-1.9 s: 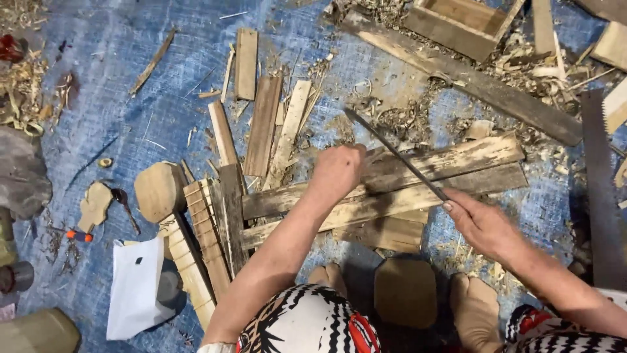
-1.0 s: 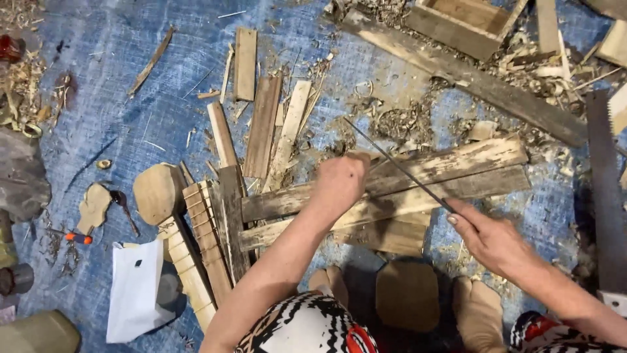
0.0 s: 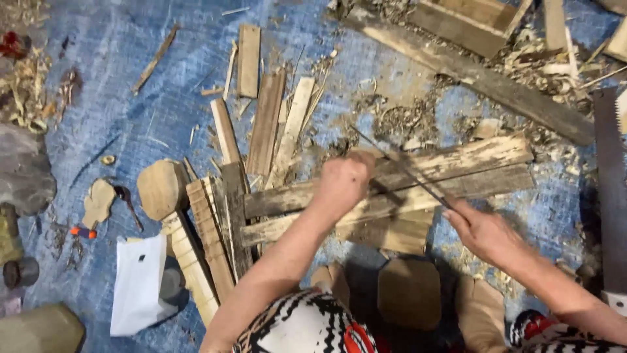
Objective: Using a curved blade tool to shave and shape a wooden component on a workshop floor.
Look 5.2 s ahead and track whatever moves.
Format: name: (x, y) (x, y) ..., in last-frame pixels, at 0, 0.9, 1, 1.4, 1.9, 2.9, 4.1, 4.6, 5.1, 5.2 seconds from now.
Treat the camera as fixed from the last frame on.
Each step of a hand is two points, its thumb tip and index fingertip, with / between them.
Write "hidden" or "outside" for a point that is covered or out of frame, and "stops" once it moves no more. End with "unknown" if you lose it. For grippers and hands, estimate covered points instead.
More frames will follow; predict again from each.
curved billhook blade with wooden handle: (436, 196) (431, 202) (445, 201) (450, 194) (463, 194) (449, 196) (445, 194) (451, 188) (448, 198) (451, 189)
thin wooden board with trimmed corners: (378, 165) (367, 167) (373, 167) (377, 164) (389, 156) (383, 154) (377, 159) (372, 158) (360, 161) (363, 166)
left hand: (353, 161)/(359, 162) (357, 175)/(353, 166) (359, 174)/(356, 165) (367, 169)/(360, 166) (377, 157)/(371, 158) (373, 161)/(375, 152) (372, 155)/(362, 153) (365, 159)/(350, 159) (355, 161)/(337, 165) (358, 164)/(341, 167)
right hand: (450, 210)/(447, 195) (447, 215)/(441, 201) (461, 221)/(453, 202) (473, 219)/(464, 194) (477, 209)/(466, 187) (467, 206)/(451, 196) (459, 208)/(454, 202) (476, 216)/(463, 192) (465, 216)/(459, 201) (470, 215)/(460, 192)

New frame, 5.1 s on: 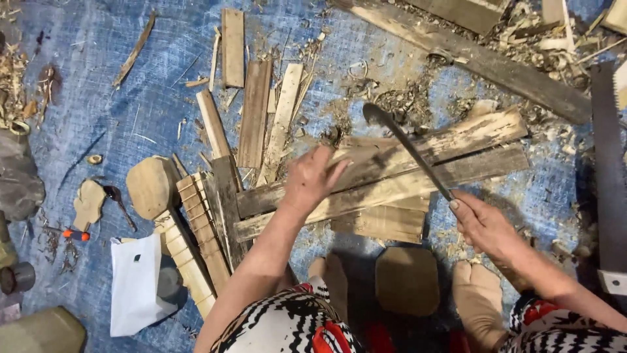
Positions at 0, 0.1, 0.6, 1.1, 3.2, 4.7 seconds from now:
curved billhook blade with wooden handle: (442, 189) (444, 181) (426, 198) (420, 207) outside outside
thin wooden board with trimmed corners: (351, 157) (354, 162) (357, 166) (347, 176) (321, 257) (320, 225)
left hand: (346, 156)/(328, 161) (349, 159)/(332, 163) (352, 164)/(336, 165) (341, 176)/(325, 167) (309, 238)/(301, 213) (305, 205)/(308, 186)
right hand: (459, 207)/(453, 192) (464, 206)/(453, 183) (443, 213)/(437, 207) (438, 220)/(429, 212) outside (452, 282)/(443, 266)

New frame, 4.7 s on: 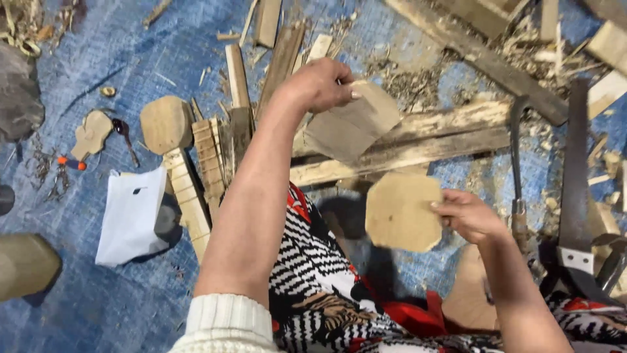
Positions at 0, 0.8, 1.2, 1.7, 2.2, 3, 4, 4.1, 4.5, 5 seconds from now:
thin wooden board with trimmed corners: (353, 123) (372, 139) (409, 139) (425, 134) (389, 158) (459, 81) (476, 95) (478, 94) (485, 102) (486, 97)
octagonal wooden block with yellow stain: (404, 212) (446, 140) (493, 141) (514, 135) (446, 139) (455, 141) (466, 150) stops
left hand: (347, 99)/(349, 89) (408, 67)/(403, 81) (421, 65)/(415, 73) (439, 60)/(439, 72) (440, 69)/(442, 81) (437, 71)/(444, 88) (454, 81)/(458, 107) (451, 80)/(454, 105) (450, 87)/(452, 117) (443, 83)/(447, 110)
right hand: (435, 206)/(427, 198) (481, 167)/(493, 143) (543, 163)/(528, 144) (598, 167)/(566, 143) (477, 158)/(469, 150) (487, 158)/(490, 151) (519, 143)/(524, 155) (521, 144)/(526, 157) (533, 145)/(536, 154) (521, 149)/(565, 132)

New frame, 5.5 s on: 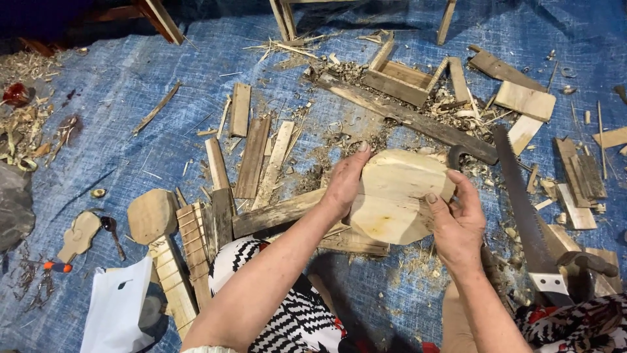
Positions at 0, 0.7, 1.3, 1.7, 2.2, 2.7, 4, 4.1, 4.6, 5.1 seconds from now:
thin wooden board with trimmed corners: (404, 154) (363, 214) (359, 205) (416, 138) (429, 146) (427, 150) (367, 129) (360, 123) stops
octagonal wooden block with yellow stain: (402, 197) (403, 201) (409, 196) (423, 187) (420, 190) (416, 195) (408, 171) (402, 164) (399, 163) (397, 162)
left hand: (368, 145)/(382, 165) (391, 171)/(389, 143) (395, 150)/(389, 142) (403, 197)/(391, 170) (394, 200)/(388, 175) (395, 202)/(389, 178) (396, 162)/(379, 156) (387, 149)/(373, 148) (365, 137)/(360, 149) (365, 141)/(359, 149)
right hand: (428, 195)/(450, 171) (432, 192)/(446, 181) (447, 181)/(460, 176) (455, 187)/(474, 176) (444, 190)/(483, 181) (441, 192)/(465, 172) (455, 173)/(432, 179) (462, 169)/(426, 174) (443, 180)/(425, 183) (417, 198)/(421, 183)

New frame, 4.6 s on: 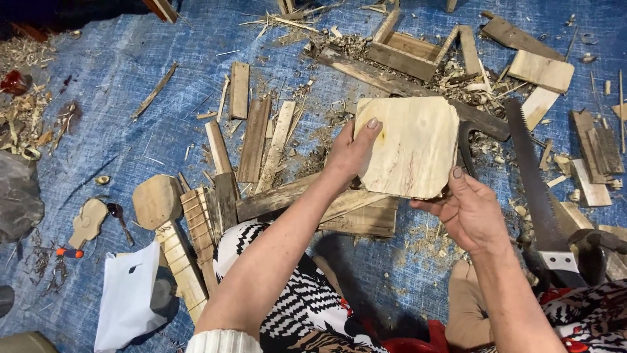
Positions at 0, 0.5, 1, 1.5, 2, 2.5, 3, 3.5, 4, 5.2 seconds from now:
curved billhook blade with wooden handle: (468, 162) (468, 162) (468, 162) (468, 162) (468, 162) (468, 162) (468, 162) (468, 162) (468, 162) (525, 94)
thin wooden board with trimmed corners: (364, 104) (362, 107) (378, 107) (378, 106) (347, 119) (388, 192) (374, 229) (388, 224) (382, 227) (377, 166)
octagonal wooden block with yellow stain: (408, 148) (405, 146) (420, 147) (422, 146) (395, 143) (379, 211) (371, 245) (380, 242) (377, 245) (389, 254)
left hand: (371, 121)/(367, 134) (372, 125)/(366, 134) (387, 155)/(384, 127) (388, 153)/(385, 127) (369, 125)/(365, 138) (381, 175)/(371, 131) (371, 228)/(374, 226) (384, 223)/(386, 219) (369, 231)/(373, 230) (370, 169)/(367, 172)
right hand: (454, 165)/(435, 169) (426, 184)/(431, 168) (443, 182)/(442, 170) (443, 183)/(444, 169) (417, 188)/(427, 165) (408, 223)/(405, 199) (398, 248)/(387, 229) (397, 242)/(391, 224) (538, 134)/(539, 102) (457, 222)/(454, 204)

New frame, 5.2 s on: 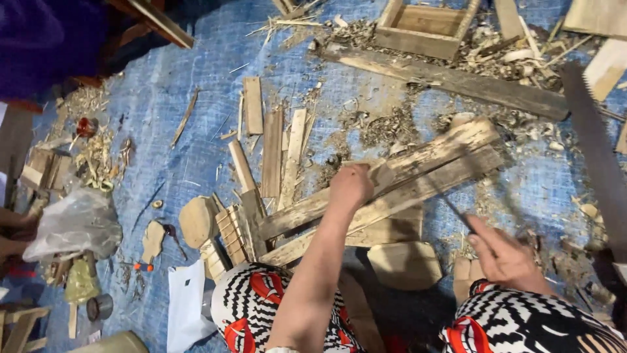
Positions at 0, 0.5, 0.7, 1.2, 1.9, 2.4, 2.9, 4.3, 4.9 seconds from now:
curved billhook blade with wooden handle: (460, 218) (436, 208) (437, 212) (449, 207) (464, 211) (452, 213) (451, 212) (453, 216) (450, 212)
thin wooden board with trimmed corners: (376, 172) (377, 178) (377, 171) (342, 206) (348, 200) stops
left hand: (368, 177)/(366, 178) (370, 170)/(369, 179) (367, 171)/(366, 185) (371, 180)/(368, 185) (390, 178)/(384, 186) (383, 178)/(381, 180) (386, 179)/(381, 185) (389, 185)/(379, 183) (387, 176)/(381, 181)
right hand: (476, 242)/(473, 219) (455, 236)/(448, 206) (454, 239)/(448, 208) (464, 229)/(462, 204) (477, 233)/(474, 211) (462, 232)/(461, 210) (461, 233)/(461, 213) (469, 246)/(469, 222) (464, 237)/(461, 207)

